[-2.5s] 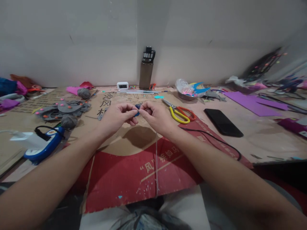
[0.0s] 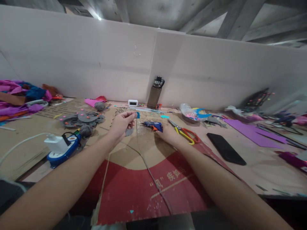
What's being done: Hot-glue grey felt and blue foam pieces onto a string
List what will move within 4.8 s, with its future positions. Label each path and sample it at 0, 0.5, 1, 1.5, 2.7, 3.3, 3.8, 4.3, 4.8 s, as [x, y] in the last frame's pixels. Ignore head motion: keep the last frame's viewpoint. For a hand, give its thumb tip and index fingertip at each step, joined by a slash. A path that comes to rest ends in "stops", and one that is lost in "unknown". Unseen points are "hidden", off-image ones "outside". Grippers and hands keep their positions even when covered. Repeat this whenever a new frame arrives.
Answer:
blue hot glue gun: hidden [166, 112] [159, 116] stops

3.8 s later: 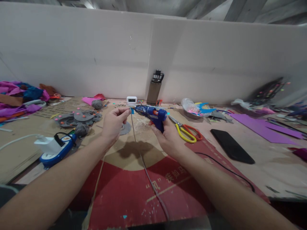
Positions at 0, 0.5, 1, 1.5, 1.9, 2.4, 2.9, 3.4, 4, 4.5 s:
blue hot glue gun: [154, 114] [154, 115] [154, 115] [154, 114] [154, 115] [155, 115] [151, 121] [148, 126] stops
small blue foam piece: [132, 111] [132, 111] [132, 111] [133, 111] [132, 111] [132, 111] [131, 111] [137, 115] [140, 117] [142, 119]
grey string: [143, 163] [143, 163] [143, 163] [143, 164] [143, 164] [143, 164] [143, 164] [146, 167] [155, 168] [156, 169]
left hand: [131, 110]/[129, 111] [131, 110]/[129, 112] [131, 110]/[129, 112] [132, 111]/[130, 112] [132, 111]/[130, 112] [131, 110]/[130, 112] [131, 110]/[129, 112] [136, 117]/[137, 118] [141, 117]/[139, 115] [144, 117]/[139, 114]

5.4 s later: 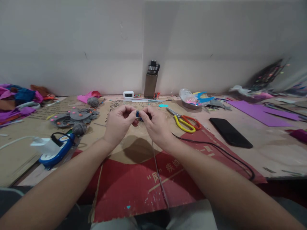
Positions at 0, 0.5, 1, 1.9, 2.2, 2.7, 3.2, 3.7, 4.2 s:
small blue foam piece: [138, 114] [138, 115] [139, 116] [139, 118] [139, 118] [140, 117] [137, 114] [127, 106] [125, 104]
grey string: [155, 161] [156, 161] [157, 161] [161, 162] [161, 162] [161, 162] [161, 162] [160, 161] [144, 159]
left hand: [137, 111]/[136, 114] [137, 112]/[136, 115] [137, 110]/[138, 115] [139, 114]/[138, 117] [140, 114]/[138, 117] [140, 113]/[139, 111] [138, 111]/[136, 113] [127, 104]/[124, 106] [123, 102]/[122, 104]
right hand: [140, 111]/[141, 118] [141, 112]/[142, 118] [144, 112]/[143, 116] [142, 115]/[143, 118] [141, 114]/[142, 116] [144, 115]/[144, 117] [142, 116]/[142, 117] [139, 117]/[139, 121] [152, 109]/[153, 116]

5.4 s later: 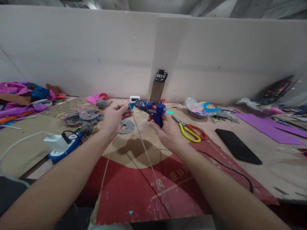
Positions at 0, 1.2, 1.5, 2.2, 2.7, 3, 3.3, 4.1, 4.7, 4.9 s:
blue hot glue gun: [153, 110] [152, 111] [153, 110] [153, 111] [153, 110] [152, 111] [152, 112] [158, 109] [168, 122] hidden
small blue foam piece: [131, 106] [132, 106] [132, 105] [132, 105] [132, 105] [133, 106] [132, 107] [132, 106] [142, 113] [144, 115]
grey string: [148, 158] [149, 158] [149, 158] [149, 158] [148, 158] [148, 158] [147, 158] [146, 158] [151, 162] [154, 164]
left hand: [130, 104]/[129, 106] [132, 104]/[130, 107] [131, 104]/[130, 106] [131, 104]/[130, 106] [131, 104]/[130, 106] [132, 104]/[131, 106] [132, 105]/[130, 107] [131, 105]/[129, 107] [140, 115]/[141, 116] [143, 115]/[142, 115]
right hand: [151, 120]/[150, 115] [151, 121]/[149, 113] [151, 121]/[150, 113] [151, 121]/[150, 113] [151, 121]/[149, 114] [150, 122]/[149, 114] [149, 123]/[147, 116] [156, 118]/[156, 117] [144, 118]/[148, 117] [148, 118]/[150, 119]

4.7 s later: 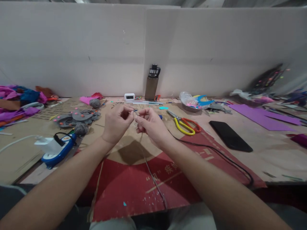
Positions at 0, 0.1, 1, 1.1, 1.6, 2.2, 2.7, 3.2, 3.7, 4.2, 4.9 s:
small blue foam piece: [135, 111] [137, 112] [140, 113] [140, 113] [140, 113] [140, 115] [143, 115] [141, 118] [141, 117] [139, 121] [142, 118]
grey string: [145, 158] [148, 160] [156, 161] stops
left hand: [133, 113]/[134, 113] [136, 112]/[134, 112] [138, 111]/[137, 112] [139, 111]/[137, 112] [139, 112]/[136, 112] [139, 113]/[136, 113] [141, 112]/[141, 112] [142, 114]/[139, 118] [138, 113]/[140, 112] [142, 118]/[139, 108] [130, 107]/[125, 118]
right hand: [136, 115]/[140, 114] [140, 115]/[143, 116] [145, 111]/[146, 117] [146, 111]/[146, 117] [146, 111]/[145, 117] [146, 111]/[146, 116] [147, 113]/[148, 115] [146, 116]/[147, 119] [146, 115]/[148, 118] [143, 118]/[145, 121] [147, 114]/[149, 118]

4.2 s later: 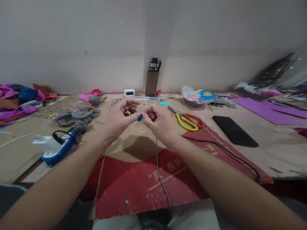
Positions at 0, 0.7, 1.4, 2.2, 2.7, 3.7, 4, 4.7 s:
small blue foam piece: [140, 118] [142, 114] [142, 117] [141, 121] [139, 121] [137, 114] [133, 109] [129, 105]
grey string: [157, 160] [157, 160] [158, 161] [160, 162] [159, 163] [160, 161] [162, 160] [146, 155]
left hand: [142, 114]/[139, 104] [130, 103]/[125, 114] [132, 103]/[128, 115] [140, 119]/[143, 119] [140, 119]/[140, 122] [136, 112]/[136, 113] [133, 107]/[130, 107] [128, 103]/[125, 104]
right hand: [143, 114]/[145, 117] [147, 110]/[150, 114] [147, 114]/[149, 117] [145, 119]/[145, 120] [142, 117]/[143, 118] [141, 117]/[141, 122] [143, 116]/[142, 122] [156, 113]/[160, 115]

